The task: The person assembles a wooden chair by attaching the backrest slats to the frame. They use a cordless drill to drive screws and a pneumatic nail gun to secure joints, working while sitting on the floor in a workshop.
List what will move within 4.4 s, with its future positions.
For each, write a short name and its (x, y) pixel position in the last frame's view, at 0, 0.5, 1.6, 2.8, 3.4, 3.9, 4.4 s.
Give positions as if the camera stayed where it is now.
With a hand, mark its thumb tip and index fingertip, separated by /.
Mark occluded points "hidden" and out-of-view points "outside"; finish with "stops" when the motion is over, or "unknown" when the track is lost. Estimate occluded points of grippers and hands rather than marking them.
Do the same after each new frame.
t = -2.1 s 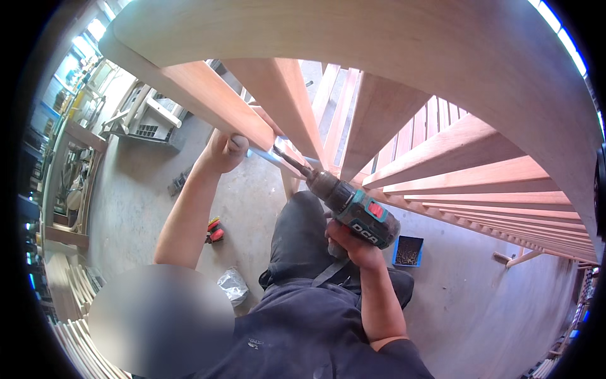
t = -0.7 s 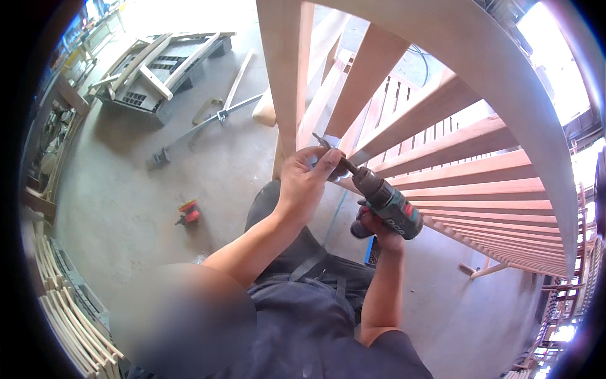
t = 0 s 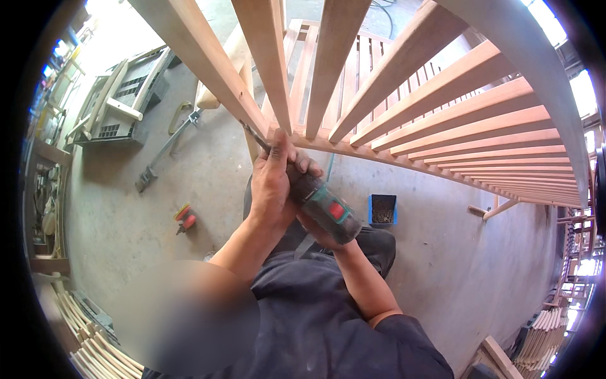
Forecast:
teal and black cordless drill: (324, 207) (320, 215) (323, 186) (337, 153) (330, 158) stops
pale wooden armrest: (232, 55) (232, 55) (232, 55) (232, 55) (275, 4) (265, 6) outside
left hand: (275, 133)/(288, 159) (278, 139)/(288, 163) (281, 151)/(276, 127) (187, 96)/(175, 82) (188, 79)/(226, 77) (179, 88)/(200, 86) (185, 83)/(221, 74)
right hand: (295, 214)/(300, 203) (295, 220)/(300, 215) (291, 197)/(294, 193) (312, 172)/(309, 165) (304, 176)/(303, 176) (297, 174)/(296, 170) (298, 175)/(298, 174)

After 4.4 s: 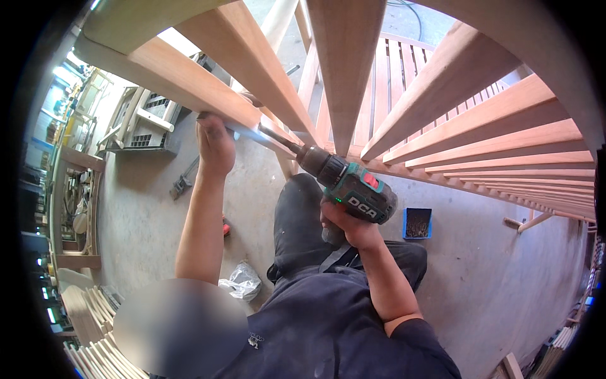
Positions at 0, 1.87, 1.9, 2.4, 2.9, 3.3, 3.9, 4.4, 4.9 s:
teal and black cordless drill: (354, 191) (365, 190) (365, 190) (369, 191) (368, 192) (372, 191) (378, 187) (374, 188) (379, 187)
pale wooden armrest: (279, 24) hidden hidden hidden hidden hidden (198, 60) (205, 64) (201, 71)
left hand: (201, 119)/(241, 102) (208, 125)/(249, 84) (208, 124)/(249, 84) (212, 130)/(254, 89) (210, 135)/(255, 94) (206, 130)/(257, 97) (215, 94)/(262, 103) (222, 94)/(272, 101) (230, 118)/(250, 126)
right hand: (325, 206)/(325, 205) (334, 202)/(336, 204) (334, 202)/(336, 204) (334, 206)/(339, 202) (334, 204)/(338, 206) (339, 206)/(345, 200) (352, 203)/(353, 199) (349, 204)/(352, 200) (354, 201)/(355, 193)

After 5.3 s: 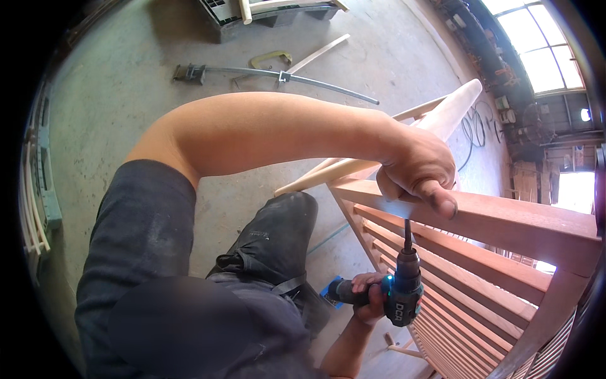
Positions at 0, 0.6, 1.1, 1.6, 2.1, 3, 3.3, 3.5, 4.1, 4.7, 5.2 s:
pale wooden armrest: (447, 114) (448, 111) (449, 114) (449, 113) (451, 118) (443, 116) (444, 115) (444, 113) (447, 114) (447, 115) (427, 140)
left hand: (449, 228)/(409, 186) (450, 230)/(410, 187) (449, 227)/(407, 187) (449, 229)/(408, 187) (445, 233)/(408, 184) (447, 233)/(408, 192) (446, 235)/(432, 199) (445, 223)/(438, 189) (442, 222)/(449, 182) (444, 222)/(449, 184) (414, 137)/(394, 141)

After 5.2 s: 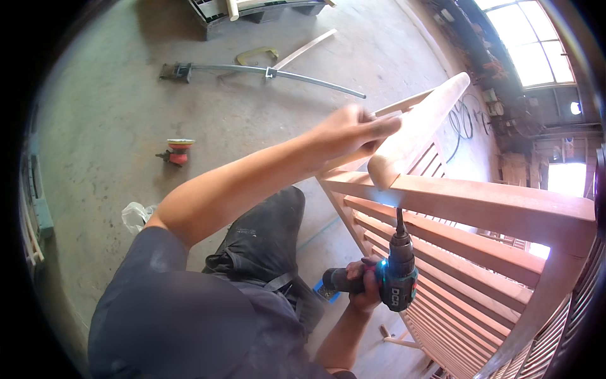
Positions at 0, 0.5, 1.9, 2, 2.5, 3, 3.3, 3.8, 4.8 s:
teal and black cordless drill: (395, 279) (393, 280) (393, 282) (394, 283) (394, 284) (391, 302) (363, 344) (296, 356) (285, 346)
pale wooden armrest: (417, 128) (420, 123) (417, 123) (417, 124) (418, 125) (418, 128) (443, 137) hidden hidden
left hand: (404, 125)/(382, 131) (394, 107)/(416, 136) (374, 104)/(408, 130) (374, 105)/(408, 132) (375, 104)/(409, 134) (370, 98)/(416, 136) (340, 141)/(369, 137) (380, 162)/(371, 121) (369, 149)/(370, 117)
right hand: (369, 273)/(367, 261) (370, 273)/(369, 260) (381, 282)/(367, 269) (380, 283)/(367, 270) (382, 289)/(364, 273) (372, 305)/(358, 282) (345, 343)/(339, 329) (290, 350)/(294, 355) (273, 346)/(281, 350)

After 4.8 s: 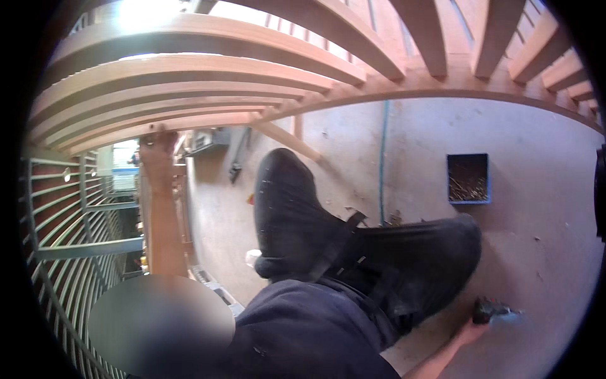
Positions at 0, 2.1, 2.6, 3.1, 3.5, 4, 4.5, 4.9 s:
teal and black cordless drill: (489, 311) (473, 323) stops
small metal screw: hidden (406, 233) (409, 227) (392, 215) (229, 143) (248, 245) (394, 225) (450, 213)
pale wooden armrest: hidden hidden hidden hidden (150, 95) (131, 99) (137, 76) hidden
right hand: (475, 317)/(490, 317) (406, 234)/(410, 230) (411, 223)/(412, 220) (395, 212)/(397, 206) (231, 145)/(235, 134) (243, 254)/(256, 248) (390, 321)/(402, 318) (444, 212)/(450, 212)

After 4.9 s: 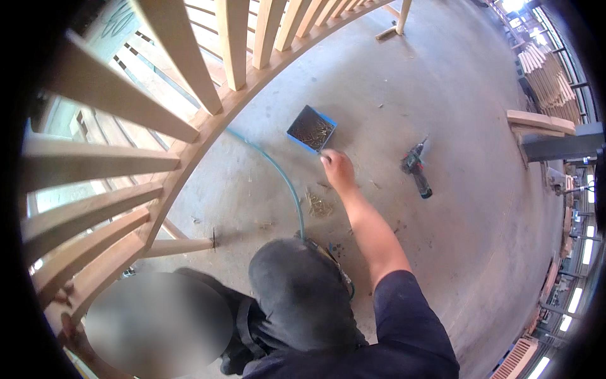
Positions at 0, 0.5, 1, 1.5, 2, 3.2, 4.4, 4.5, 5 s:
small metal screw: (322, 154) (270, 181) (145, 256) (73, 279) (89, 273) (75, 266) (65, 287) stops
left hand: (78, 310)/(70, 293) (86, 340)/(76, 311) unknown
right hand: (319, 158)/(322, 155) (312, 126)/(317, 125) (157, 242)/(156, 229) (82, 285)/(81, 274) (79, 262)/(80, 250) (81, 268)/(81, 263) (74, 284)/(69, 278) (74, 286)/(69, 278) (74, 279)/(69, 272)

